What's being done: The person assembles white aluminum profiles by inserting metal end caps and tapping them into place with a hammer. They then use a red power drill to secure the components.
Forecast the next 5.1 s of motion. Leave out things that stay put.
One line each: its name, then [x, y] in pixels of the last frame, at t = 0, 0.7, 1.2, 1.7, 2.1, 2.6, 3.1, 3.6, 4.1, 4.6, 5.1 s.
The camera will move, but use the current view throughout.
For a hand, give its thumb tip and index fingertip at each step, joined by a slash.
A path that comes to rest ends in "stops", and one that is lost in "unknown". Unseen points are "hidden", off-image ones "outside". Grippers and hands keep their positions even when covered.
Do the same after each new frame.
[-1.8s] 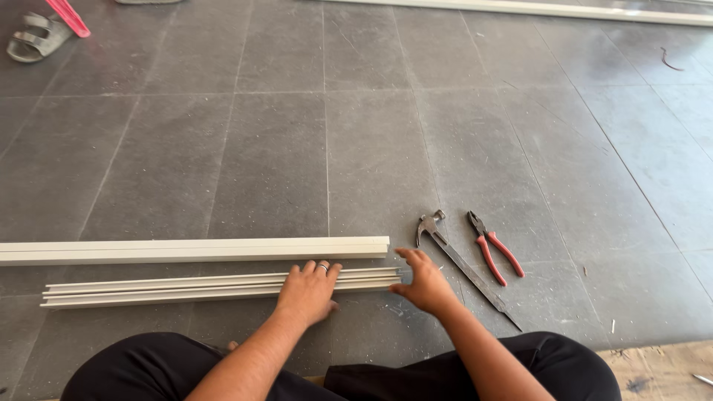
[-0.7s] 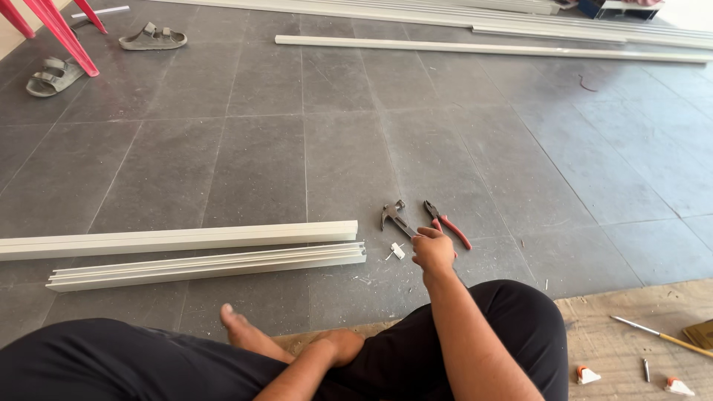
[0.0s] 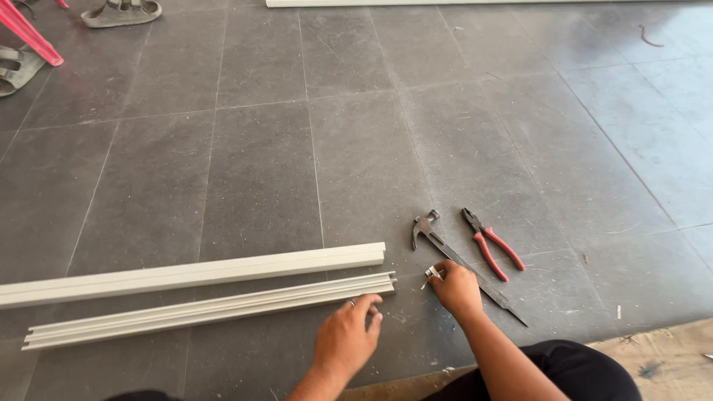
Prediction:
small metal end cap: [433, 273] [368, 269] [388, 300] stops
left hand: [380, 314]/[379, 298] [370, 277]/[363, 267] [389, 314]/[381, 295] [381, 313]/[378, 297] [383, 313]/[380, 297] stops
right hand: [430, 279]/[436, 270] [400, 296]/[400, 285] [403, 307]/[403, 303] [410, 304]/[405, 298] [410, 299]/[404, 294] [410, 298]/[405, 292] [410, 295]/[405, 290] [390, 302]/[387, 296] [391, 292]/[384, 278] [451, 276]/[459, 249] [444, 260]/[446, 249]

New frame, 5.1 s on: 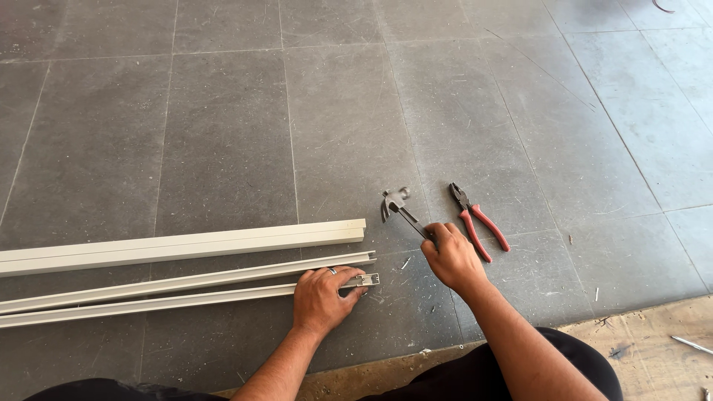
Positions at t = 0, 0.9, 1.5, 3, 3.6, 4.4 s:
short white aluminum profile: [185, 282] [185, 282] [185, 282] [197, 276] stops
claw hammer: [429, 237] [424, 281] [423, 230] [419, 231] [420, 232] [415, 238]
small metal end cap: [367, 280] [366, 282] [369, 282] [365, 254] stops
left hand: [367, 292]/[359, 277] [366, 293]/[360, 278] [368, 293]/[364, 276] [366, 267]/[357, 250] stops
right hand: [426, 239]/[428, 227] [418, 291]/[417, 290] [410, 225]/[422, 256] [402, 227]/[417, 255] [401, 229]/[417, 256] [396, 237]/[413, 259]

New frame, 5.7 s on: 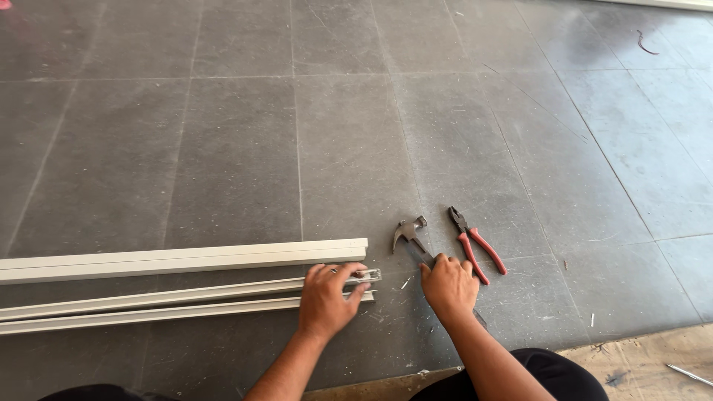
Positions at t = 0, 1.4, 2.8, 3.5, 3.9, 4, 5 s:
short white aluminum profile: [185, 312] [198, 306] [202, 209] stops
short white aluminum profile: [187, 294] [191, 301] [202, 196] stops
long white aluminum profile: [183, 264] [183, 264] [159, 317] [169, 304] [173, 304] [173, 303] [182, 303]
long white aluminum profile: [183, 253] [183, 253] [160, 305] [170, 293] [175, 292] [174, 290] [195, 288]
small metal end cap: [369, 275] hidden hidden [417, 307] [417, 307] [417, 307] [367, 289]
left hand: [368, 286]/[363, 269] [259, 309]/[265, 281] [270, 292]/[257, 272] [282, 300]/[279, 266] [292, 294]/[275, 268] [292, 295]/[274, 268] [369, 304]/[365, 279]
right hand: [421, 266]/[439, 268] [379, 297]/[378, 266] [371, 262]/[390, 256] [391, 261]/[393, 261] [403, 275]/[403, 261] [411, 275]/[411, 262] [375, 290]/[376, 287]

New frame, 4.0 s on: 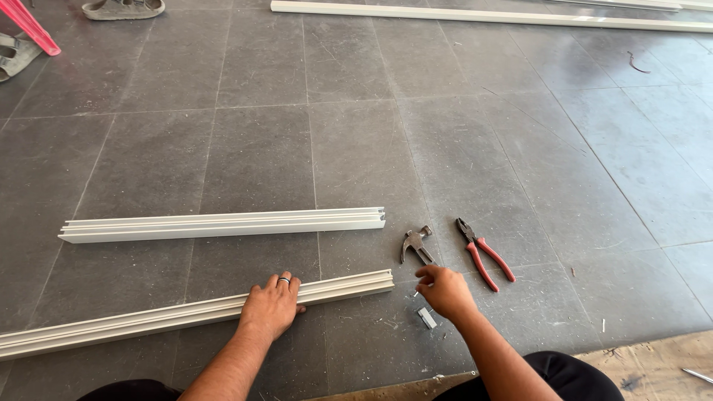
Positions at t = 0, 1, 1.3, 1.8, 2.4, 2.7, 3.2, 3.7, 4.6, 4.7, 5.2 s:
long white aluminum profile: [196, 319] [206, 317] [206, 317] [215, 322] [219, 322] stops
long white aluminum profile: [196, 307] [215, 306] stops
small metal end cap: [427, 317] [379, 303] [375, 278] [382, 292] [386, 296] [386, 297] [380, 297] [386, 295] [380, 296] stops
left hand: [307, 310]/[289, 285] [382, 316]/[376, 292] [374, 289]/[366, 275] [384, 304]/[372, 291] stops
right hand: [420, 288]/[420, 275] [387, 302]/[388, 299] [401, 292]/[404, 283] [399, 306]/[404, 298] [406, 295]/[405, 290] [401, 284]/[400, 280] [388, 295]/[386, 290] [400, 278]/[398, 274] [386, 296]/[385, 288] [387, 298]/[386, 291] [385, 291]/[386, 281]

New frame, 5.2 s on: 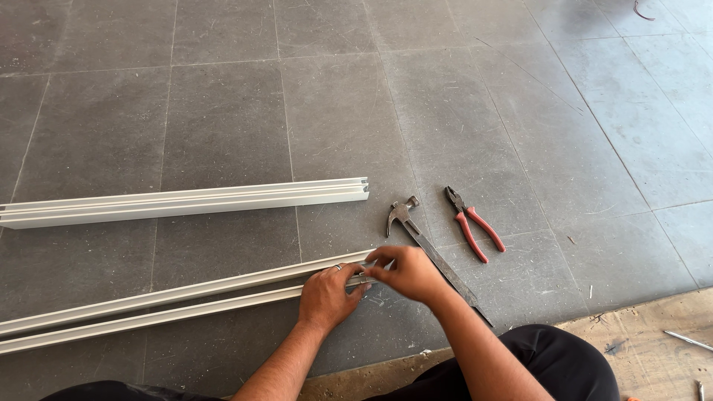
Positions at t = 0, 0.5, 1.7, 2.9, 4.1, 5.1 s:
claw hammer: [431, 253] [431, 253] [431, 253] [431, 253] [428, 260] [432, 234]
small metal end cap: [362, 278] [369, 278] [370, 278] [368, 278] [367, 277] [358, 253]
left hand: [369, 290]/[358, 270] [370, 292]/[361, 274] [340, 251]/[325, 230] [365, 291]/[357, 275] [364, 290]/[359, 276] [366, 261]/[356, 250]
right hand: [367, 273]/[368, 262] [492, 210]/[450, 206] [484, 208]/[448, 209] [445, 210]/[419, 217] [415, 268]/[423, 260] [419, 232]/[431, 235]

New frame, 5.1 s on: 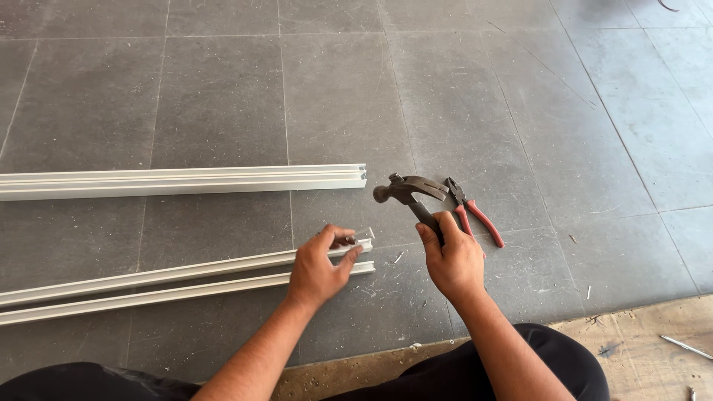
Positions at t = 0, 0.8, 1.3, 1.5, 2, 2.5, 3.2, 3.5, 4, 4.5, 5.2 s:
long white aluminum profile: [187, 293] [187, 293] [187, 293] [187, 293] [187, 293] [187, 293] [187, 293] [163, 298] [129, 298] [108, 247] outside
long white aluminum profile: [185, 272] [192, 267] [194, 267] [194, 267] [187, 268] [188, 270] [171, 279] [157, 291] [112, 302] [82, 234] outside
claw hammer: [432, 226] [423, 219] [418, 220] [415, 222] [412, 241] [436, 234] [441, 250] [447, 262] stops
small metal end cap: [354, 242] [358, 243] [358, 243] [358, 243] [360, 243] [364, 242] [347, 218] stops
left hand: [362, 250]/[353, 238] [356, 255]/[349, 242] [355, 254]/[349, 241] [356, 254]/[349, 242] [356, 253]/[349, 242] [359, 253]/[352, 237] [329, 277]/[303, 222] [234, 291]/[230, 273] [100, 250]/[64, 292] [75, 226]/[91, 221] outside
right hand: [418, 223]/[430, 227] [407, 219]/[417, 224] [403, 220]/[414, 227] [403, 222]/[413, 228] [393, 243]/[405, 244] [415, 225]/[429, 230] [423, 246]/[431, 233] [357, 286]/[365, 237] [379, 273]/[380, 247] [381, 274]/[384, 247] [398, 250]/[411, 232]

